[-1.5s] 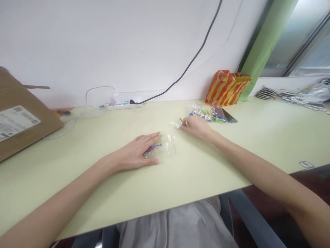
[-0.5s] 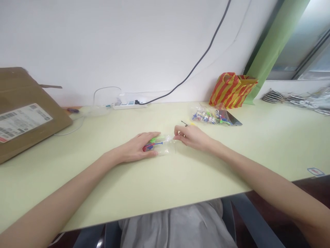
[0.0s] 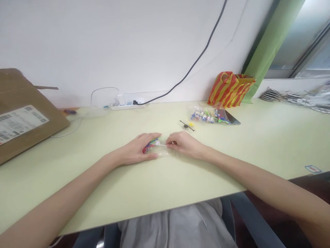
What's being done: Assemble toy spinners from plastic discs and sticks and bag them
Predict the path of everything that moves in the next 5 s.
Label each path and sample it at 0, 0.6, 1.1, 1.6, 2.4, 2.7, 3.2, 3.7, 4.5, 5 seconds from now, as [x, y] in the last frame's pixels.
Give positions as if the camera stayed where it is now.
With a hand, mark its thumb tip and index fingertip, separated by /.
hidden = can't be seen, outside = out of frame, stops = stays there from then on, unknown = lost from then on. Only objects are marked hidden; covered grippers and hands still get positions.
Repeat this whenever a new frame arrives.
black toy spinner: [186, 126] [186, 126] [186, 126] [185, 125] [179, 130] [178, 132] [167, 141] [164, 142] [161, 142] [160, 141]
left hand: [158, 156]/[161, 136] [162, 158]/[165, 135] [164, 157]/[168, 135] [160, 149]/[164, 137] [164, 156]/[167, 138] [159, 151]/[162, 133] [163, 159]/[168, 138] stops
right hand: [169, 146]/[166, 148] [172, 139]/[170, 143] [163, 148]/[160, 150] [187, 129]/[189, 129] [184, 128]/[185, 130] [184, 128]/[182, 133] [170, 138]/[175, 142] [173, 143]/[173, 145] [170, 141]/[167, 143] [169, 143]/[169, 146]

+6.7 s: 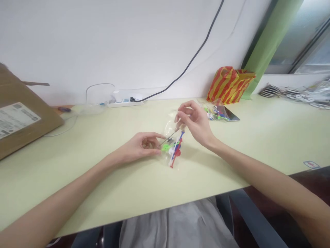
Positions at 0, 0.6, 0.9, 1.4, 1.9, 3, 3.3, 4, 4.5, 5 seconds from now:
clear plastic bag of spinners: [173, 141] [152, 124] [158, 133] [140, 129] [151, 141] [154, 153] [152, 154] [151, 155] [153, 154] [150, 161]
white toy spinner: [171, 151] [155, 127] [159, 140] hidden hidden [144, 164] [143, 165] [138, 167] [141, 167] [138, 169]
black toy spinner: [170, 139] [146, 120] [150, 134] hidden hidden hidden hidden hidden hidden hidden
yellow toy spinner: hidden hidden hidden [184, 124] [180, 128] [171, 132] [166, 135] [165, 129] [169, 130] [162, 143]
left hand: [163, 152]/[166, 140] [161, 137]/[155, 125] [165, 148]/[162, 126] [148, 125]/[150, 128] [155, 138]/[157, 131] [157, 154]/[165, 136] [157, 155]/[165, 136] [151, 143]/[165, 136] [152, 147]/[166, 136] [155, 146]/[166, 137]
right hand: [179, 112]/[181, 113] [170, 121]/[171, 118] [164, 131]/[167, 133] [185, 125]/[185, 123] [185, 128]/[182, 128] [176, 122]/[172, 128] [168, 127]/[176, 126] [177, 122]/[174, 124] [178, 119]/[179, 123] [168, 137]/[166, 140]

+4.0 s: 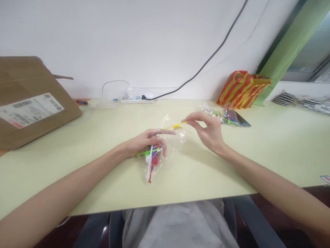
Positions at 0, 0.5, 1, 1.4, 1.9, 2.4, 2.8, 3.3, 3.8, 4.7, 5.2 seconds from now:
clear plastic bag of spinners: [161, 150] [163, 149] [160, 156] [161, 155] [161, 154] [159, 155] [157, 158] [160, 150] [175, 140] [177, 134] [178, 153]
white toy spinner: [148, 160] [151, 161] [148, 162] [150, 164] [150, 164] [149, 165] [147, 167] [153, 158] [178, 152] [179, 145] [180, 162]
black toy spinner: hidden hidden hidden hidden hidden hidden hidden hidden hidden [170, 138] [170, 155]
yellow toy spinner: [176, 127] [180, 128] [174, 140] [176, 132] [179, 137] [172, 141] [173, 150] [169, 150] [182, 143] [183, 134] [187, 153]
left hand: [163, 138]/[175, 134] [163, 143]/[176, 134] [166, 142]/[175, 135] [168, 145]/[178, 135] [168, 146]/[177, 129] [168, 145]/[178, 133] [169, 142]/[176, 138] [167, 127]/[168, 128] [179, 157]/[181, 128] [176, 145]/[175, 136] [168, 125]/[170, 132]
right hand: [189, 121]/[186, 122] [190, 119]/[190, 122] [180, 134]/[178, 137] [184, 127]/[183, 126] [182, 126]/[184, 129] [178, 131]/[180, 134] [177, 135]/[177, 139] [180, 132]/[169, 142] [188, 122]/[179, 121] [185, 118]/[181, 115] [184, 118]/[179, 127]

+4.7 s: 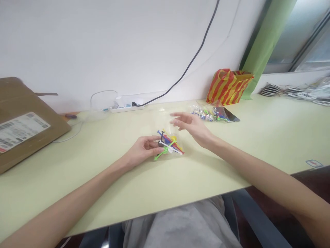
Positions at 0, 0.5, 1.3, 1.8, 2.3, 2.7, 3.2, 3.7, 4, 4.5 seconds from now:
clear plastic bag of spinners: [168, 138] [169, 158] [166, 160] [166, 157] [167, 159] [170, 157] [170, 156] [170, 156] [168, 160] [168, 157]
white toy spinner: [171, 149] [172, 167] [170, 165] [169, 161] [170, 162] hidden hidden hidden hidden hidden
black toy spinner: [161, 143] [161, 161] [160, 162] [159, 159] stops
yellow toy spinner: [173, 138] [178, 157] [174, 155] [173, 154] stops
left hand: [167, 150]/[167, 140] [157, 132]/[161, 138] [158, 139]/[158, 137] [153, 141]/[158, 140] [154, 144]/[155, 153] [150, 146]/[163, 146] [149, 152]/[169, 145] [149, 150]/[164, 144] [150, 149]/[163, 142] [150, 149]/[163, 139]
right hand: [172, 123]/[170, 119] [171, 123]/[168, 131] [171, 137]/[169, 140] [172, 138]/[168, 142] [175, 142]/[176, 147] [180, 147]/[177, 149] [180, 144]/[174, 148] [170, 138]/[171, 137] [172, 138]/[175, 138] [176, 140]/[177, 141]

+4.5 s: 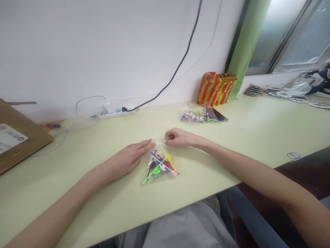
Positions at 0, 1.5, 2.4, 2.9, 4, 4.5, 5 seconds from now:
clear plastic bag of spinners: [160, 163] [184, 115] stops
clear plastic bag of spinners: hidden hidden [200, 113] [200, 113] [198, 113] [163, 129] [150, 145]
bunch of colorful toy spinners: hidden hidden hidden hidden hidden [165, 130] [154, 145]
left hand: [141, 155]/[155, 144] [140, 152]/[149, 142] [145, 155]/[153, 145] [145, 155]/[152, 146] [144, 154]/[153, 145] [145, 149]/[151, 135] [141, 140]/[140, 126]
right hand: [167, 144]/[169, 145] [183, 113]/[179, 108] [162, 142]/[155, 133] [163, 142]/[156, 134] [202, 113]/[201, 105] [158, 135]/[163, 128] [157, 149]/[153, 134]

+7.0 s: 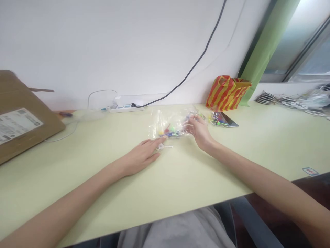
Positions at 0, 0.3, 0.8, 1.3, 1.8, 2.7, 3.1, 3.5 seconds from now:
clear plastic bag of spinners: [170, 125] [170, 125] [169, 127] [177, 116] [176, 117] [173, 122] [165, 120] [152, 121]
white toy spinner: [161, 147] [161, 147] [164, 147] [167, 150] [163, 145] [168, 143] stops
left hand: [161, 153]/[168, 141] [157, 148]/[159, 146] [161, 151]/[159, 151] [163, 151]/[164, 152] [160, 145]/[154, 153] [161, 144]/[159, 139] [161, 141]/[161, 135] [150, 131]/[152, 138]
right hand: [188, 119]/[193, 119] [188, 119]/[192, 120] [186, 121]/[191, 122] [195, 114]/[200, 115] [195, 115]/[199, 114] [191, 116]/[195, 116] [182, 122]/[188, 119] [171, 128]/[173, 134]

